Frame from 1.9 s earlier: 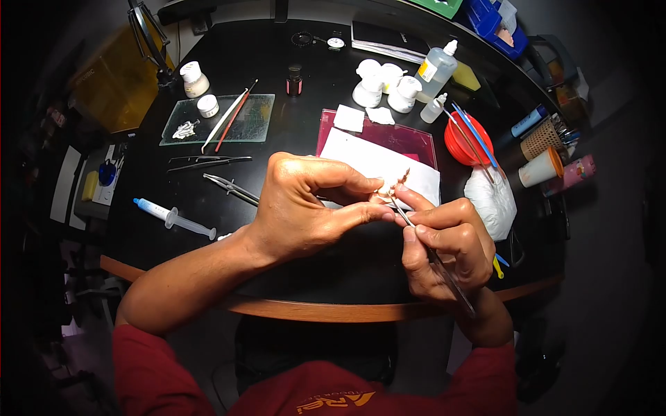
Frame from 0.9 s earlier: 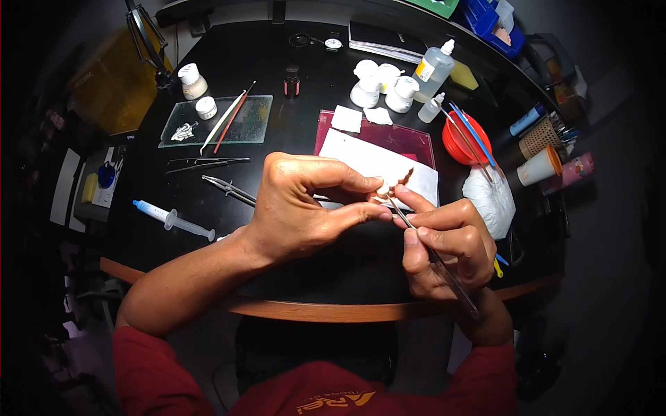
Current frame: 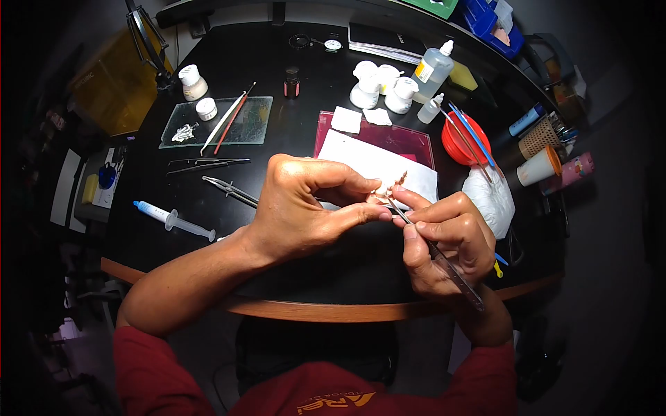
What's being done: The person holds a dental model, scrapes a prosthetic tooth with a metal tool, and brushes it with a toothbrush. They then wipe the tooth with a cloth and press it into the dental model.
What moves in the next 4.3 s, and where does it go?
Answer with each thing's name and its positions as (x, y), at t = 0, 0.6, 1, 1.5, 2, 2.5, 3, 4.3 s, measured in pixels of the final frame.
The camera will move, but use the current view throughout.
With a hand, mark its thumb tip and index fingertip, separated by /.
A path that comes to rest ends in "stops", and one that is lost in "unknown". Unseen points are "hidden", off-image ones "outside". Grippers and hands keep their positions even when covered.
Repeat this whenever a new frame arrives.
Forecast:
small dental model: (391, 189) (392, 189) (389, 190) (391, 190) (370, 145) (374, 169) (379, 168) (389, 174)
metal scalpel tool: (437, 255) (438, 254) (436, 255) (437, 254) (441, 243) (362, 266) (353, 265) (347, 263)
white prosthetic tooth: (382, 191) (383, 191) (382, 191) (383, 191) (355, 146) (363, 167) (366, 164) (373, 166)
yellow toothbrush: (498, 269) (498, 269) (498, 269) (498, 269) (498, 269) (498, 269) (498, 269) (482, 240)
left hand: (381, 215)/(375, 189) (381, 216)/(376, 189) (383, 217)/(375, 190) (383, 214)/(376, 190) (363, 161)/(358, 144) (366, 179)/(363, 162) (370, 179)/(366, 160) (379, 174)/(385, 162)
right hand: (407, 225)/(422, 225) (407, 227)/(423, 226) (404, 226)/(421, 227) (404, 225)/(424, 224) (410, 217)/(419, 212) (363, 252)/(364, 248) (354, 251)/(361, 251) (476, 230)/(478, 223)

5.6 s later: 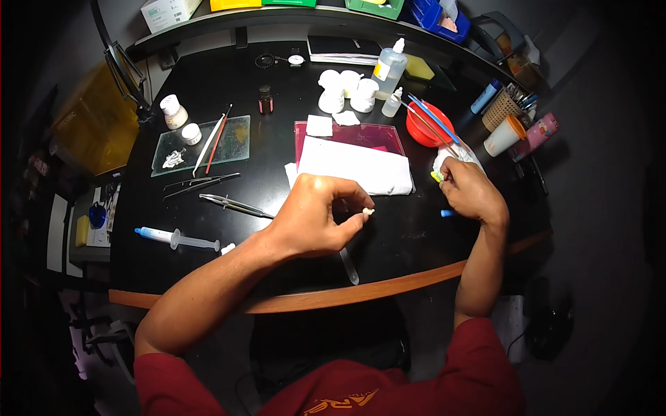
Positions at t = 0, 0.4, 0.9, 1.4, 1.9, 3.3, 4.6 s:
white prosthetic tooth: (368, 211) (368, 184) (356, 183) (358, 183) (361, 179) (360, 178) (349, 166)
yellow toothbrush: (450, 183) (421, 160) (378, 174) (381, 175) (394, 167) (391, 169) (425, 195)
left hand: (363, 216)/(365, 210) (365, 192)/(366, 184) (358, 185)/(364, 172) (359, 184)/(364, 176) (354, 183)/(357, 175) (356, 182)/(357, 173) (346, 171)/(346, 165)
right hand: (445, 182)/(447, 176) (417, 163)/(420, 158) (372, 186)/(380, 178) (383, 185)/(387, 180) (400, 178)/(400, 171) (394, 180)/(397, 173) (405, 206)/(406, 199)

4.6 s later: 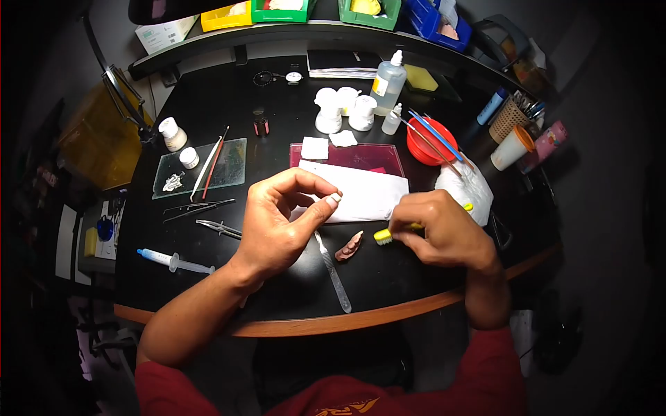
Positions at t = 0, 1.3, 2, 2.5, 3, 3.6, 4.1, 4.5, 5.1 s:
white prosthetic tooth: (336, 198) (343, 204) (340, 197) (342, 201) (342, 210) (347, 212) (335, 190) (345, 207) (342, 211)
yellow toothbrush: (418, 225) (400, 255) stops
left hand: (333, 203)/(333, 197) (342, 210)/(342, 192) (339, 205)/(339, 191) (342, 208)/(344, 195) (345, 214)/(347, 199) (346, 216)/(347, 190) (326, 204)/(331, 172) (337, 214)/(342, 183) (337, 216)/(342, 189)
right hand: (400, 234)/(400, 227) (454, 157)/(459, 110) (452, 154)/(448, 116) (400, 218)/(391, 172) (386, 243)/(367, 197) (387, 240)/(376, 185) (382, 239)/(381, 180) (387, 236)/(392, 181) (382, 246)/(382, 197)

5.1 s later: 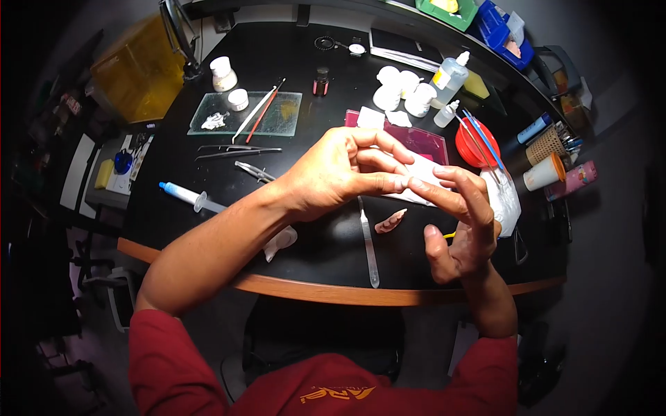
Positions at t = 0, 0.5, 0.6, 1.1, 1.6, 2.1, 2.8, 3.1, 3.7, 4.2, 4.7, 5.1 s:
white prosthetic tooth: (406, 182) (414, 183) (411, 187) (414, 191) (416, 191) (416, 191) (412, 198) (413, 202) (417, 203) (416, 201) (413, 200) (421, 201)
left hand: (402, 185)/(407, 161) (406, 186)/(409, 163) (406, 188)/(409, 166) (408, 198)/(411, 175) (410, 193)/(411, 171) (409, 193)/(411, 172) (410, 203)/(410, 179) (411, 207)/(412, 183) (412, 206)/(411, 185) (411, 207)/(408, 187) (411, 207)/(409, 190) (411, 205)/(415, 193)
right hand: (434, 225)/(459, 174) (439, 223)/(463, 184) (434, 223)/(457, 184) (435, 228)/(444, 187) (447, 229)/(460, 186) (446, 229)/(451, 188) (435, 232)/(439, 191) (435, 240)/(422, 208) (441, 247)/(425, 219) (440, 244)/(426, 220) (437, 235)/(428, 203) (442, 240)/(426, 220)

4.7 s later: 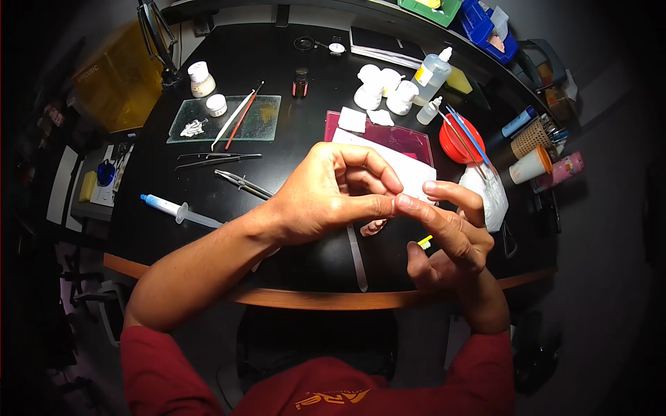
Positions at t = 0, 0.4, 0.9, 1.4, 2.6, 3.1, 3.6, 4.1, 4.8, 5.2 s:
white prosthetic tooth: (398, 203) (407, 204) (406, 207) (405, 208) (404, 219) (402, 216) (402, 220) (399, 221) (404, 218) hidden
left hand: (396, 211)/(393, 193) (396, 209)/(400, 195) (398, 213)/(401, 202) (399, 213)/(398, 205) (392, 223)/(394, 216) (396, 221)/(396, 214) (397, 222)/(396, 218) (393, 224)/(391, 219) (401, 222)/(400, 211) (403, 228)/(405, 205)
right hand: (424, 237)/(414, 206) (430, 242)/(412, 224) (430, 233)/(431, 225) (414, 220)/(432, 179) (406, 225)/(416, 187) (405, 222)/(410, 186) (406, 224)/(411, 189) (404, 224)/(406, 192) (413, 227)/(421, 200) (406, 230)/(420, 198)

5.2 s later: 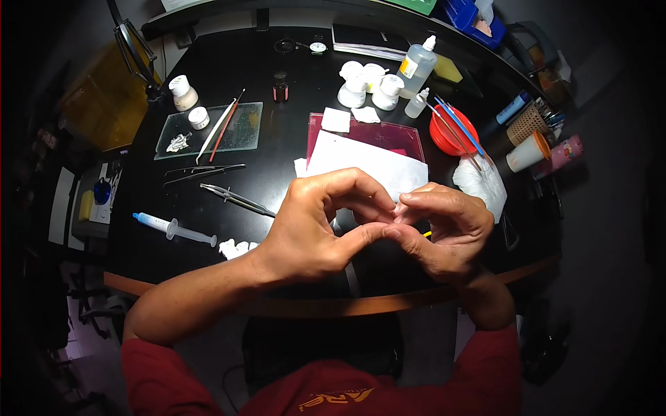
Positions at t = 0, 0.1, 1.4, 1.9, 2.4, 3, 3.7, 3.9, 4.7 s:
white prosthetic tooth: hidden hidden (387, 209) (387, 209) (386, 211) (387, 216) (277, 82) (267, 76) hidden
left hand: (387, 233)/(388, 208) (387, 232)/(387, 206) (385, 214)/(380, 193) (382, 212)/(378, 191) (382, 215)/(377, 192) (388, 222)/(380, 199) (265, 81)/(283, 73) (261, 77)/(272, 72) (311, 123)/(320, 108)
right hand: (390, 235)/(402, 200) (391, 235)/(404, 200) (412, 205)/(410, 185) (421, 232)/(411, 213) (417, 232)/(405, 208) (418, 240)/(414, 208) (410, 209)/(399, 182) (401, 213)/(389, 199) (299, 252)/(297, 244)

